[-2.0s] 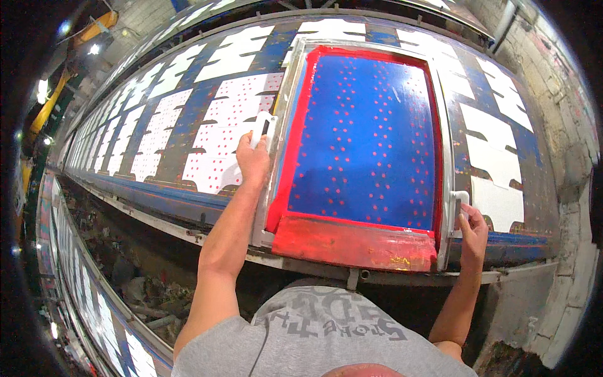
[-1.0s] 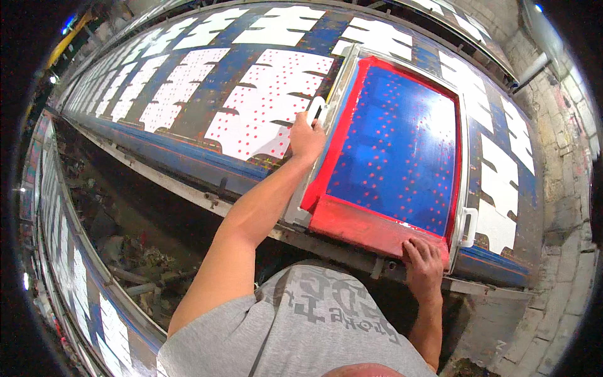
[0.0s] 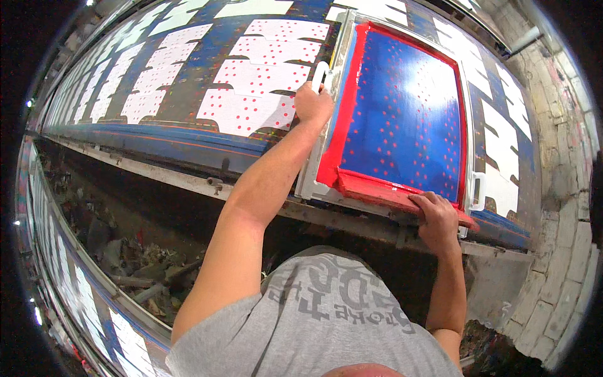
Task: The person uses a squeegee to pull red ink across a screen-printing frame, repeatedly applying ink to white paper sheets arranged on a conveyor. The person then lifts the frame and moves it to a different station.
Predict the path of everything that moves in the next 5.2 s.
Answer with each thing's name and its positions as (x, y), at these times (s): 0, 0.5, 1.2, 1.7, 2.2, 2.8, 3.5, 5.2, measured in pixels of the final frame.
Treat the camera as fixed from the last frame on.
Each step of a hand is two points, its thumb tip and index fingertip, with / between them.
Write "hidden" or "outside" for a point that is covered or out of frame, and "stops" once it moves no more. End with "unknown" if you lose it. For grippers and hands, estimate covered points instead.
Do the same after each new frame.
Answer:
screen-printing frame with blue mesh and white handles: (403, 115) (405, 121) (397, 114) (397, 116) (395, 111) (398, 119) (406, 124) (422, 122)
red ink-stained wooden squeegee: (407, 201) (406, 175) (410, 53) (411, 57) (411, 42) (414, 74) (403, 196) (380, 208)
left hand: (322, 87)/(317, 87) (316, 88)/(309, 91) (307, 100)/(303, 96) (306, 100)/(302, 97) (305, 101)/(302, 97) (309, 96)/(304, 94) (313, 88)/(308, 87) (286, 81)/(284, 80)
right hand: (424, 211)/(414, 197) (422, 183)/(414, 167) (416, 55)/(411, 49) (419, 59)/(413, 51) (415, 44)/(410, 36) (420, 76)/(415, 70) (418, 200)/(409, 187) (480, 200)/(482, 185)

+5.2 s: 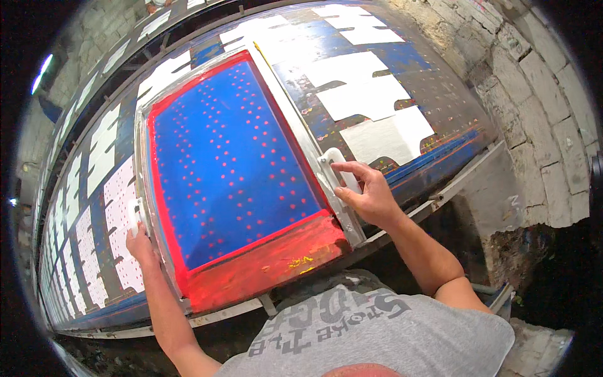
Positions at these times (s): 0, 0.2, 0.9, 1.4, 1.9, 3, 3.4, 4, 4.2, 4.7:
screen-printing frame with blue mesh and white handles: (231, 172) (248, 151) (360, 107) (369, 109) (357, 116) (367, 118) (361, 111) (353, 116) stops
red ink-stained wooden squeegee: (269, 262) (285, 244) (393, 194) (398, 191) (398, 192) (412, 188) (398, 170) (320, 57) (319, 59) (316, 48)
left hand: (142, 224)/(142, 222) (142, 206)/(141, 204) (261, 156)/(256, 153) (277, 154)/(274, 150) (277, 158)/(273, 156) (289, 150)/(278, 149) (287, 157)/(277, 156) stops
right hand: (338, 192)/(335, 169) (361, 162)/(359, 142) (446, 127)/(441, 117) (449, 129)/(444, 119) (438, 189)/(431, 175) (431, 186)/(419, 179) (413, 159)/(405, 153) (333, 54)/(324, 53) (333, 56)/(325, 55) (330, 47)/(320, 45)

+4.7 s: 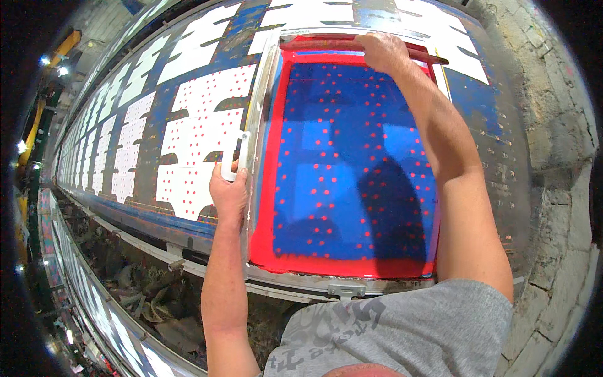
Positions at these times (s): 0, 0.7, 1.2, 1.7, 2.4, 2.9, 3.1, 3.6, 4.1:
screen-printing frame with blue mesh and white handles: (353, 151) (353, 159) (363, 154) (365, 159) (366, 163) (303, 158) (229, 190) (139, 292) (113, 318)
red ink-stained wooden squeegee: (364, 46) (368, 77) (370, 192) (363, 252) (355, 262) (318, 273) (281, 290) (222, 321) (175, 333)
left hand: (243, 169)/(238, 164) (244, 165)/(239, 161) (249, 154)/(243, 150) (249, 151)/(245, 147) (239, 153)/(234, 150) (165, 182)/(163, 176) (133, 242)/(133, 237) (142, 342)/(140, 338) (134, 357)/(137, 355)
right hand: (370, 51)/(361, 44) (377, 81)/(374, 76) (378, 205)/(366, 191) (366, 270)/(359, 258) (458, 233)/(473, 213) (437, 255)/(444, 207) (376, 264)/(371, 220) (189, 289)/(167, 270) (119, 287)/(113, 268)

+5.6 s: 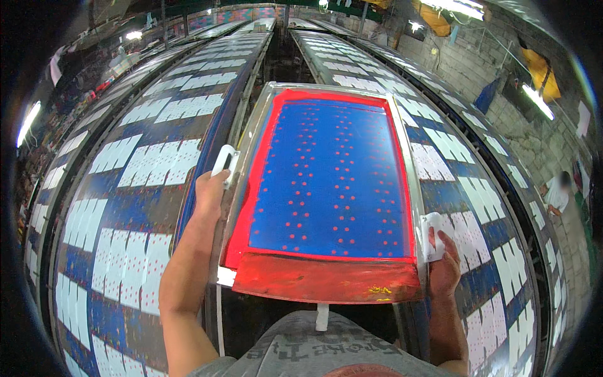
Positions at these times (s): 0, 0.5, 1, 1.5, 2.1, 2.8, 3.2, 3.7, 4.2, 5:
screen-printing frame with blue mesh and white handles: (328, 187) (327, 106) (303, 73) (302, 61) (282, 46) (283, 39) (281, 35) (284, 32) stops
red ink-stained wooden squeegee: (326, 279) (330, 168) (309, 111) (303, 84) (287, 66) (287, 52) (284, 50) (285, 42) (289, 38) (285, 35)
left hand: (227, 171)/(228, 173) (253, 105)/(253, 108) (252, 81)/(252, 83) (265, 65)/(265, 67) (250, 51)/(248, 54) (259, 44)/(258, 45) (255, 38)/(255, 40) (263, 35)/(263, 36) (270, 32)/(270, 32) (268, 30)/(268, 31)
right hand: (446, 254)/(439, 231) (419, 145)/(412, 135) (373, 89)/(371, 87) (356, 69)/(355, 68) (323, 47)/(321, 48) (315, 39)/(313, 40) (308, 36)/(307, 36) (307, 32)/(307, 33) (308, 31)/(308, 31) (302, 27)/(302, 28)

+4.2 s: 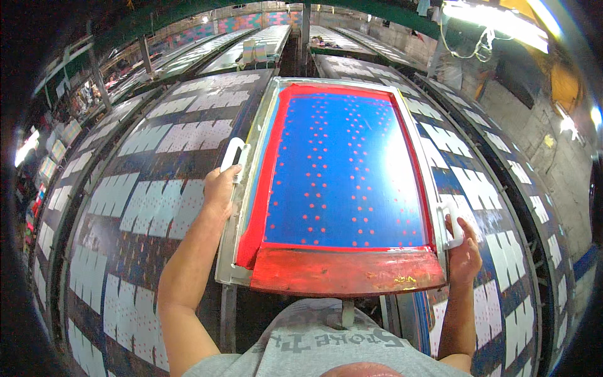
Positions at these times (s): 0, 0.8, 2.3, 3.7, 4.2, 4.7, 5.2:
screen-printing frame with blue mesh and white handles: (339, 179) (309, 90) (300, 52) (251, 52) (247, 58) (253, 57) (248, 57)
red ink-stained wooden squeegee: (349, 270) (316, 130) (306, 65) (269, 57) (267, 61) (275, 59) (266, 59)
left hand: (238, 167)/(240, 166) (251, 96)/(251, 100) (271, 57)/(270, 59) (222, 68)/(222, 71) (238, 69)/(236, 74) (259, 68)/(257, 72) (264, 67)/(263, 70)
right hand: (471, 242)/(460, 217) (394, 109)/(387, 104) (344, 51)/(341, 51) (277, 41)/(271, 44) (261, 47)/(254, 50) (264, 46)/(258, 49) (251, 47)/(246, 52)

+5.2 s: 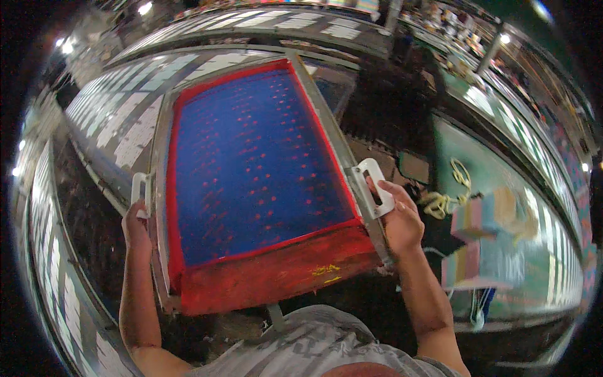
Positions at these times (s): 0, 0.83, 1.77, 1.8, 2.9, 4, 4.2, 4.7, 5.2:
screen-printing frame with blue mesh and white handles: (256, 174) (330, 84) (375, 51) (377, 50) (428, 55) (434, 56) (435, 55) (460, 70) (481, 88)
red ink-stained wooden squeegee: (281, 270) (359, 140) (383, 79) (386, 78) (423, 69) (435, 69) (438, 70) (466, 88) (486, 105)
left hand: (136, 201)/(142, 202) (208, 111)/(209, 116) (292, 40)/(295, 44) (297, 38)/(301, 42) (381, 29)/(380, 29) (385, 35)/(386, 37) (385, 34)/(387, 37) (418, 48)/(416, 49) (449, 71)/(449, 73)
right hand: (402, 206)/(378, 183) (422, 96)/(404, 89) (428, 67)/(419, 63) (430, 67)/(422, 63) (461, 63)/(460, 61) (467, 70)/(463, 69) (468, 70)/(463, 69) (490, 87)/(484, 84) (510, 110)/(504, 108)

